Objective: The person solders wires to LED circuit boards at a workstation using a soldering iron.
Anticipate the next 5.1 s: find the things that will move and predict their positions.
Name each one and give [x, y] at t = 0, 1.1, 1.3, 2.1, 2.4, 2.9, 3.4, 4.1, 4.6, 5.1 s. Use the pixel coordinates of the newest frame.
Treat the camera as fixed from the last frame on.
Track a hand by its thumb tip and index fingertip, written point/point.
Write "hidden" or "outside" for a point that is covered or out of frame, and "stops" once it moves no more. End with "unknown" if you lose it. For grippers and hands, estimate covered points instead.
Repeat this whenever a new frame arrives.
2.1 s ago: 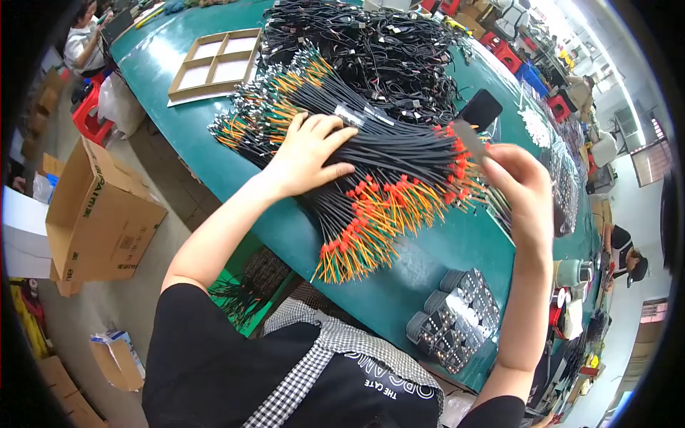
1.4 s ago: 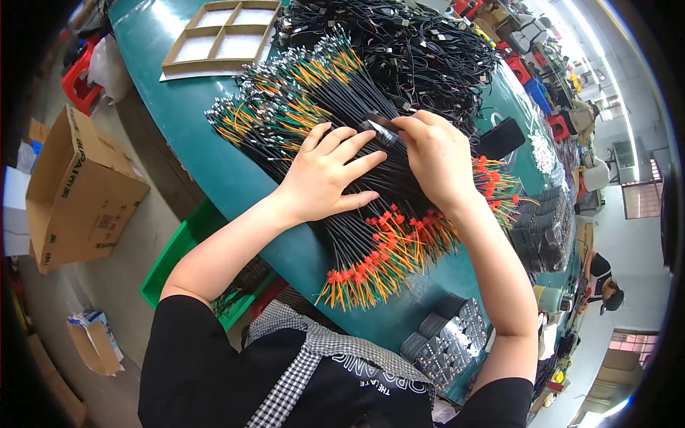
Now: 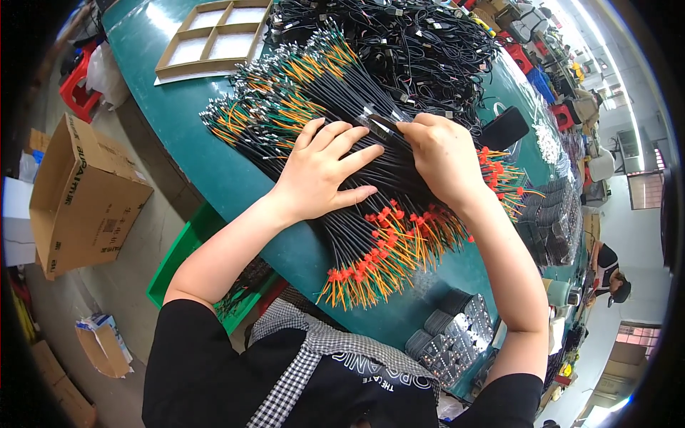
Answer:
small flat metal blade: [385, 128] [395, 130] [396, 130] [536, 387] [529, 365] hidden hidden hidden hidden hidden
left hand: [372, 189]/[377, 148] [369, 185]/[375, 147] [367, 185]/[374, 147] [362, 136]/[367, 110] [362, 132]/[366, 102] [421, 323]/[451, 310] [411, 360]/[455, 332] [439, 307]/[433, 286] [445, 320]/[436, 283] [442, 324]/[437, 282]
right hand: [413, 137]/[403, 126] [424, 152]/[420, 150] [427, 150]/[423, 149] [526, 399]/[529, 397] [523, 370]/[525, 368] [528, 358]/[521, 363] [501, 411]/[493, 404] [461, 356]/[460, 336] [457, 357]/[467, 341] [455, 355]/[464, 339]

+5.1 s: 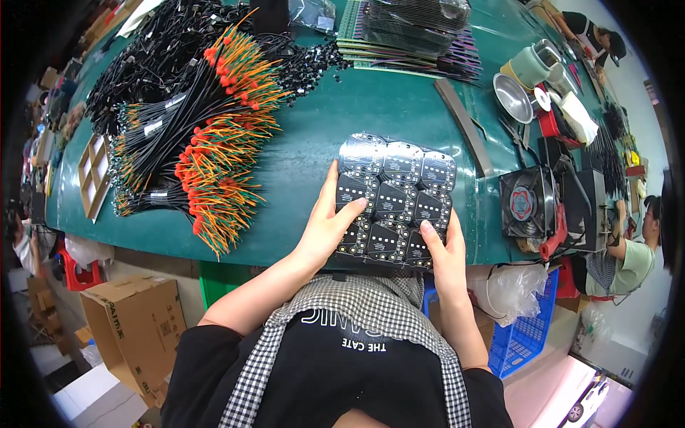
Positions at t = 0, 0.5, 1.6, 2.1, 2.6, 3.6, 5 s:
stack of black LED circuit boards: [394, 201] [392, 203] [410, 171] [408, 182] stops
long flat metal bar: [464, 126] [464, 126] [464, 126] [464, 126] [457, 113] [453, 133] [436, 111]
left hand: [363, 199]/[338, 163] [348, 161]/[327, 134] [378, 138]/[343, 163] [361, 187]/[335, 163] [410, 247]/[430, 204] [406, 243]/[420, 197] unknown
right hand: [422, 221]/[433, 195] [470, 234]/[472, 215] [476, 151]/[447, 168] [469, 148]/[471, 136] [457, 132]/[462, 108] [441, 116]/[444, 102] [447, 103]/[429, 83]

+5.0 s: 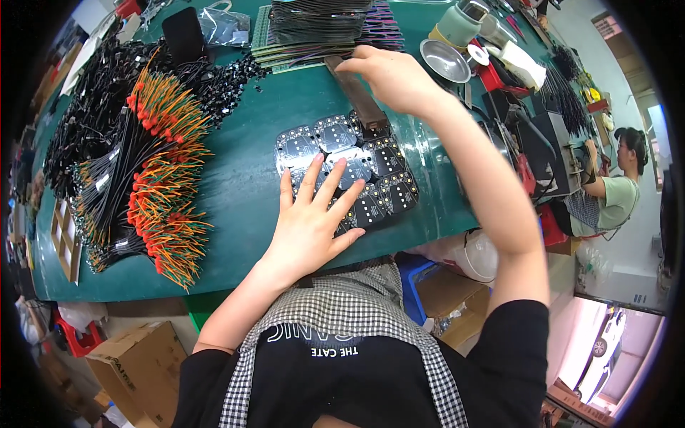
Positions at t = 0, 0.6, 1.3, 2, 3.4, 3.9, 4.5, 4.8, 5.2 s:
long flat metal bar: [356, 94] [352, 92] [426, 113] [402, 125] [410, 115] stops
red soldering gun: [524, 173] [524, 173] [524, 173] [524, 173] [561, 171] [575, 236] [420, 210] [419, 234] [419, 235]
black cable with red plug and orange-green leads: hidden hidden hidden hidden hidden [140, 167] [205, 206] stops
right hand: [368, 83]/[345, 68] [373, 114]/[365, 109] [434, 113]/[430, 107] [405, 127]/[403, 121] [566, 194]/[555, 189] [565, 248]/[563, 215] [396, 247]/[395, 207] [388, 265]/[392, 226] [387, 270]/[394, 227]

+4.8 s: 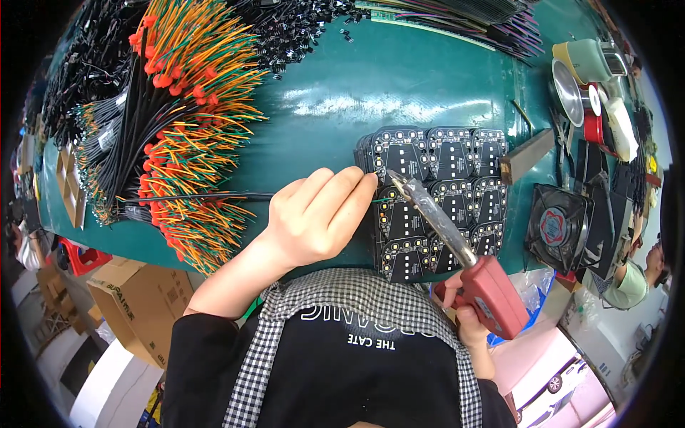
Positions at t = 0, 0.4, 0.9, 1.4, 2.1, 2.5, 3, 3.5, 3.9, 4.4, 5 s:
red soldering gun: [482, 282] [479, 278] [476, 276] [482, 279] [477, 279] [472, 279] [491, 279] [507, 267] [508, 273] [480, 298] [467, 300]
black cable with red plug and orange-green leads: hidden hidden hidden hidden hidden hidden hidden [153, 120] [184, 114] [264, 203] [266, 210]
left hand: [351, 192]/[365, 174] [353, 192]/[365, 175] [351, 192]/[366, 176] [348, 189]/[364, 175] [358, 191]/[364, 181] [367, 190]/[367, 185] [366, 185]/[365, 183] [235, 93]/[226, 81] [296, 115]/[298, 108] [364, 222]/[364, 217] [366, 230]/[362, 224]
right hand: [446, 312]/[459, 260] [439, 307]/[459, 260] [436, 304]/[454, 263] [445, 303]/[455, 266] [446, 307]/[459, 260] [436, 304]/[452, 269] [465, 307]/[466, 262] [488, 302]/[481, 256] [490, 309]/[483, 256] [457, 327]/[462, 278] [434, 331]/[451, 289]

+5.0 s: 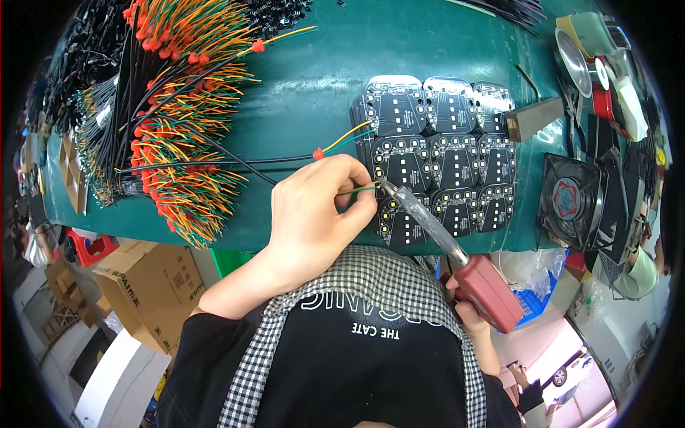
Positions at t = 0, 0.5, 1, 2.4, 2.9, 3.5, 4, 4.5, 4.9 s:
red soldering gun: [476, 278] [480, 286] [478, 284] [498, 278] [499, 277] [476, 299] [472, 301] [465, 303] [476, 302]
black cable with red plug and orange-green leads: [193, 82] [193, 82] [193, 82] [193, 82] [181, 104] [256, 214] [258, 216] stops
left hand: [364, 193]/[358, 185] [363, 195]/[356, 186] [360, 197]/[361, 193] [371, 196]/[366, 195] [298, 62]/[298, 56] [370, 243]/[363, 237] [373, 239]/[364, 233] stops
right hand: [440, 310]/[458, 265] [436, 315]/[461, 270] [445, 313]/[462, 267] [465, 312]/[462, 261] [476, 309]/[476, 257] [444, 324]/[460, 281] [439, 331]/[455, 285] [435, 330]/[456, 285] [446, 329]/[462, 285]

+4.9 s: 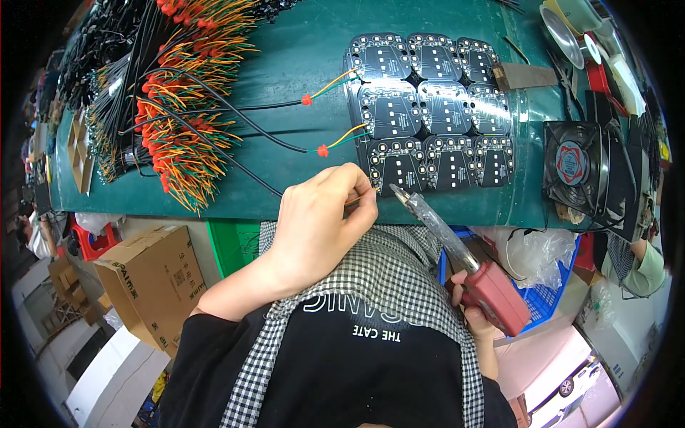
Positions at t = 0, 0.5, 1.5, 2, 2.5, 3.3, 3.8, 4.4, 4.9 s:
red soldering gun: [485, 285] [485, 283] [479, 282] [488, 282] [491, 280] [475, 279] [515, 259] [525, 247] [531, 241]
black cable with red plug and orange-green leads: [250, 174] [244, 174] [245, 179] [244, 178] [242, 180] [242, 185] [246, 182] [243, 187] [243, 187]
left hand: [370, 196]/[360, 193] [359, 190]/[354, 184] [360, 193]/[357, 184] [362, 190]/[357, 183] [355, 184]/[353, 178] [357, 184]/[349, 177] [349, 182]/[349, 175] [169, 50]/[166, 42] outside
right hand: [453, 314]/[469, 268] [450, 313]/[465, 267] [448, 316]/[465, 266] [461, 311]/[470, 261] [467, 310]/[464, 265] [438, 309]/[462, 258] [496, 296]/[484, 247] [511, 281]/[498, 235] [516, 274]/[506, 227]

